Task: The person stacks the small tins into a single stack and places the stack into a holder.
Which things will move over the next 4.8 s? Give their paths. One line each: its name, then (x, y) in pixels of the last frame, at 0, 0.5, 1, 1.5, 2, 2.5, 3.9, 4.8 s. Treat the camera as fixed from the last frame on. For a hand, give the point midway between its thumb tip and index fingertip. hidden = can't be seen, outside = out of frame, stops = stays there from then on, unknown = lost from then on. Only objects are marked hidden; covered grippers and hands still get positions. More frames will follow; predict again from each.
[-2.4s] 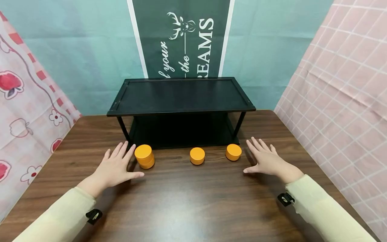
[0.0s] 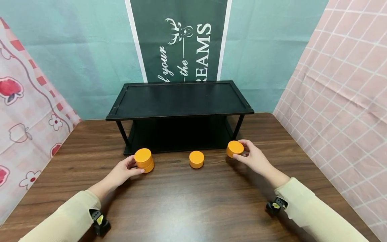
small round orange tin: (235, 149) (234, 146) (233, 142) (225, 141) (217, 141) (211, 141) (187, 142) (169, 145)
right hand: (240, 149) (239, 145) (238, 142) (230, 141) (222, 141) (216, 141) (191, 142) (172, 145)

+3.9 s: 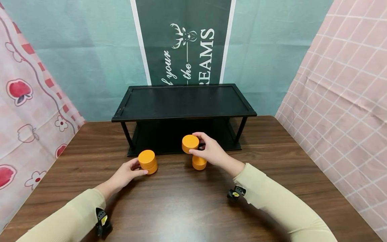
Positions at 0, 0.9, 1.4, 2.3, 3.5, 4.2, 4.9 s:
small round orange tin: (190, 144) (173, 146) (159, 148) (146, 152) stops
right hand: (194, 144) (176, 146) (161, 148) (148, 151) (187, 146) (201, 157) (202, 159)

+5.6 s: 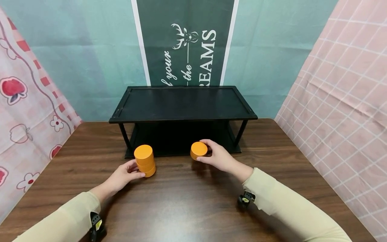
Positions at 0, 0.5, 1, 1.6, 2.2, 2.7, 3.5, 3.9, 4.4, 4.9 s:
stack of two orange tins: (146, 167) (146, 167) (146, 167) (146, 167) (146, 167) (146, 167) (146, 167) (146, 167) (147, 168) (153, 165)
small round orange tin: (143, 155) (143, 155) (143, 155) (143, 155) (143, 155) (143, 155) (143, 155) (143, 155) (145, 158) (153, 155)
small round orange tin: (199, 151) (198, 141) (190, 141) (176, 140) (161, 140) (147, 143) (142, 146) (143, 146) (144, 146) (151, 144)
left hand: (146, 168) (146, 168) (146, 168) (146, 169) (146, 168) (146, 168) (146, 168) (147, 169) (148, 169) (155, 166)
right hand: (202, 151) (201, 141) (192, 141) (177, 139) (162, 139) (148, 142) (144, 145) (155, 161) (153, 170) (158, 167)

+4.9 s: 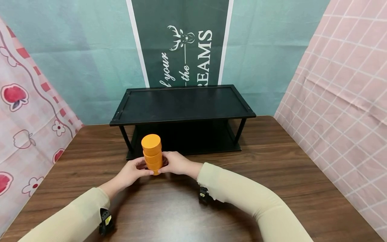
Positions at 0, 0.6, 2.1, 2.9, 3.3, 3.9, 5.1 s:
stack of two orange tins: (154, 165) (166, 164) (191, 162) (193, 157) (193, 147) (194, 130) (192, 104)
small round orange tin: (153, 156) (165, 155) (191, 153) (195, 146) (195, 135) (196, 114) (193, 86)
small round orange tin: (151, 145) (164, 143) (191, 141) (194, 133) (194, 121) (195, 97) (194, 70)
left hand: (156, 167) (167, 165) (192, 163) (196, 157) (196, 149) (196, 130) (192, 104)
right hand: (159, 167) (171, 166) (195, 165) (198, 158) (198, 149) (199, 130) (197, 104)

